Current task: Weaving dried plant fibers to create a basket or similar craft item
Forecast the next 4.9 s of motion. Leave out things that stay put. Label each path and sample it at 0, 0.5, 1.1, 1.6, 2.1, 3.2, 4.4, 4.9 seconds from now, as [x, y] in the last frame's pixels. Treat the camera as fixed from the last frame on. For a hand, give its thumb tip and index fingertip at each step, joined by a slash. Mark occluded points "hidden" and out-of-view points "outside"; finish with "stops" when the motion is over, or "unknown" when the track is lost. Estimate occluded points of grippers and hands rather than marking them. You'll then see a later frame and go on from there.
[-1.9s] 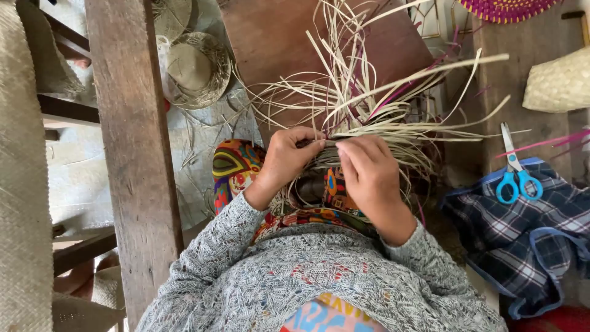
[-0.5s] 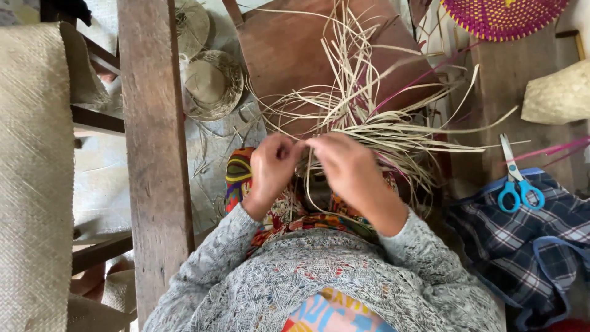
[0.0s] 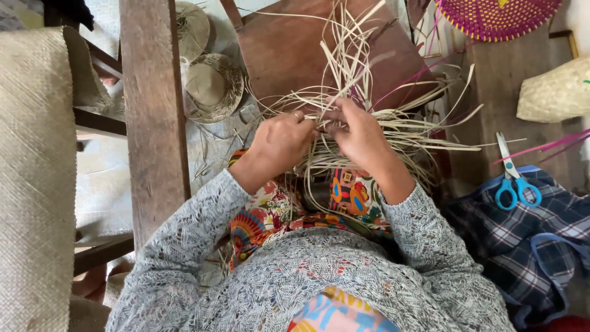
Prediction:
unfinished straw weaving with loose cream and magenta strands: [346, 127] [347, 131] [358, 133] [355, 130] stops
left hand: [317, 131]/[306, 129] [311, 147]/[313, 146] [323, 153]/[326, 148] [322, 145]/[324, 142] [318, 146]/[319, 140] [322, 146]/[320, 142] [317, 143]/[317, 143] [319, 138]/[320, 137]
right hand: [329, 128]/[326, 106] [330, 130]/[330, 123] [336, 139]/[329, 143] [346, 134]/[340, 136] [331, 118]/[328, 119] [342, 127]/[347, 136] [333, 140]/[332, 139] [343, 139]/[337, 136]

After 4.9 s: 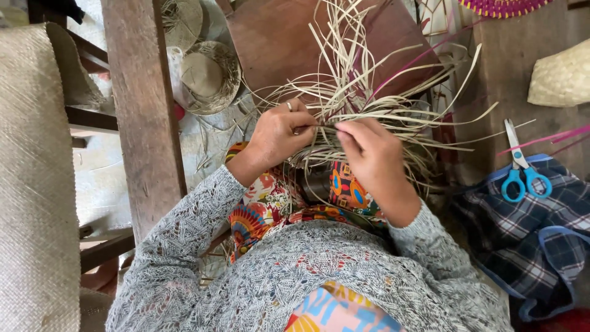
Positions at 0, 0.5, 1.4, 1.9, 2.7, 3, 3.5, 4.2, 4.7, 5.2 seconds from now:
left hand: [315, 130]/[315, 129] [313, 132]/[311, 134] [286, 120]/[301, 125] [312, 122]/[318, 118] [318, 121]/[318, 115] [315, 119]/[316, 118] [315, 129]/[316, 125] [317, 134]/[317, 132] [318, 136]/[318, 132] [314, 132]/[316, 129]
right hand: [339, 131]/[333, 128] [329, 136]/[329, 130] [312, 123]/[313, 119] [319, 119]/[320, 116] [320, 115]/[321, 113] [320, 127]/[325, 121] [331, 141]/[325, 135] [346, 140]/[348, 142] [331, 136]/[329, 125] [319, 117]/[318, 118]

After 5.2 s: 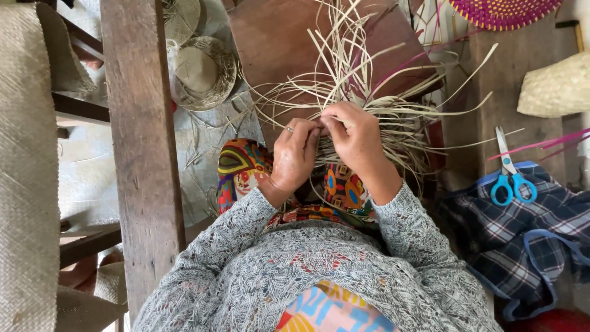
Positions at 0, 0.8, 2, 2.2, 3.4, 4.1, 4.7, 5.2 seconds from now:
left hand: [316, 130]/[317, 128] [312, 125]/[316, 125] [315, 116]/[320, 111] [319, 119]/[322, 112] [316, 119]/[318, 116] [317, 108]/[321, 103] [323, 113]/[324, 106] [323, 113]/[323, 107]
right hand: [322, 115]/[321, 116] [317, 143]/[314, 143] [328, 115]/[327, 107] [327, 110]/[328, 105] [321, 136]/[320, 133] [331, 118]/[328, 104] [332, 109]/[325, 110] [317, 115]/[320, 106]

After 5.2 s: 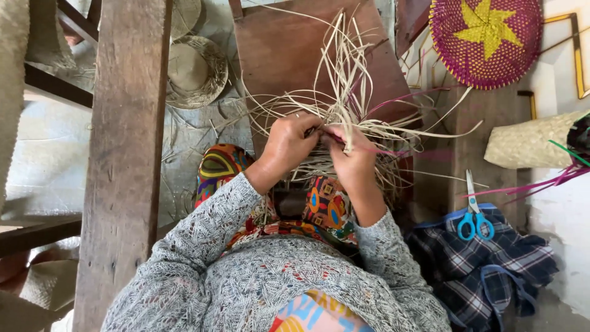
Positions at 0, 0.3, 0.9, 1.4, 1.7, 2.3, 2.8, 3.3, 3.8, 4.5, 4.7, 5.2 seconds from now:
unfinished straw weaving with loose cream and magenta strands: [343, 134] [339, 134] [336, 136] [333, 138] [330, 135] [331, 135] [331, 137] [329, 140] stops
left hand: [322, 134]/[323, 128] [320, 136]/[322, 128] [309, 133]/[312, 135] [318, 139]/[312, 139] [317, 140]/[313, 133] [318, 139]/[316, 133] [312, 131]/[298, 140] [312, 130]/[308, 133] [299, 135]/[300, 134] [286, 138]/[300, 128] [298, 129]/[296, 133] [300, 146]/[299, 146]
right hand: [319, 135]/[323, 127] [335, 126]/[337, 130] [509, 214]/[415, 220] [321, 153]/[318, 149] [328, 145]/[326, 139] [310, 135]/[315, 134] [331, 136]/[325, 119] [326, 138]/[317, 120] [315, 129]/[316, 102] [315, 127]/[311, 108] [313, 136]/[303, 114] [310, 140]/[308, 139]

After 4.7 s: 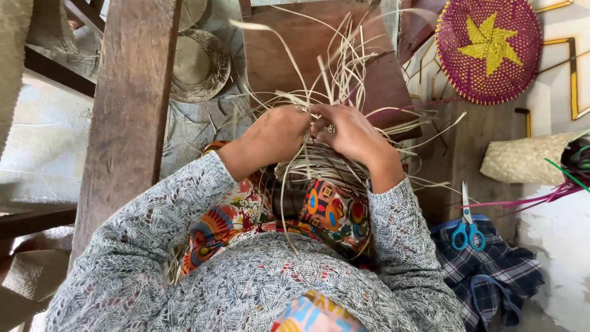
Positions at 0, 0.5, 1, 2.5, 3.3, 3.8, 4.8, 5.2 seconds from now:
unfinished straw weaving with loose cream and magenta strands: [330, 140] [330, 140] [334, 140] [338, 146] [339, 152] [336, 154] [338, 150] [338, 149]
left hand: [302, 128]/[300, 132] [303, 146]/[302, 146] [309, 149]/[309, 149] [312, 153]/[314, 149] [309, 149]/[308, 160] [307, 151]/[302, 160] [314, 159]/[311, 156] [314, 154]/[306, 154]
right hand: [317, 136]/[308, 114] [314, 140]/[312, 138] [309, 144]/[311, 138] [328, 164]/[324, 161] [318, 185]/[316, 191] [322, 160]/[314, 166] [324, 166]/[322, 164] [326, 155]/[328, 153]

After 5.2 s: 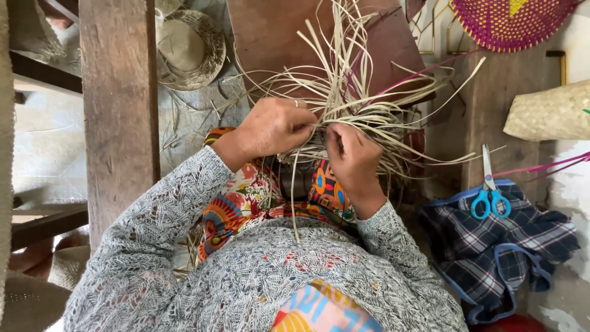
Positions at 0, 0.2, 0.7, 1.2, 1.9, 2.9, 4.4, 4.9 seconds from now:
unfinished straw weaving with loose cream and magenta strands: [339, 122] [338, 119] [337, 113] [336, 112] [338, 108] [334, 111] stops
left hand: [314, 130]/[305, 131] [312, 123]/[312, 121] [311, 114]/[309, 115] [308, 113]/[310, 107] [309, 106]/[311, 103] [311, 120]/[306, 113] [313, 114]/[308, 112] [297, 111]/[309, 116]
right hand: [327, 130]/[328, 128] [334, 128]/[334, 126] [325, 124]/[324, 122] [319, 109]/[314, 105] [321, 94]/[321, 93] [312, 89]/[316, 91] [317, 114]/[317, 108] [316, 112]/[311, 107]

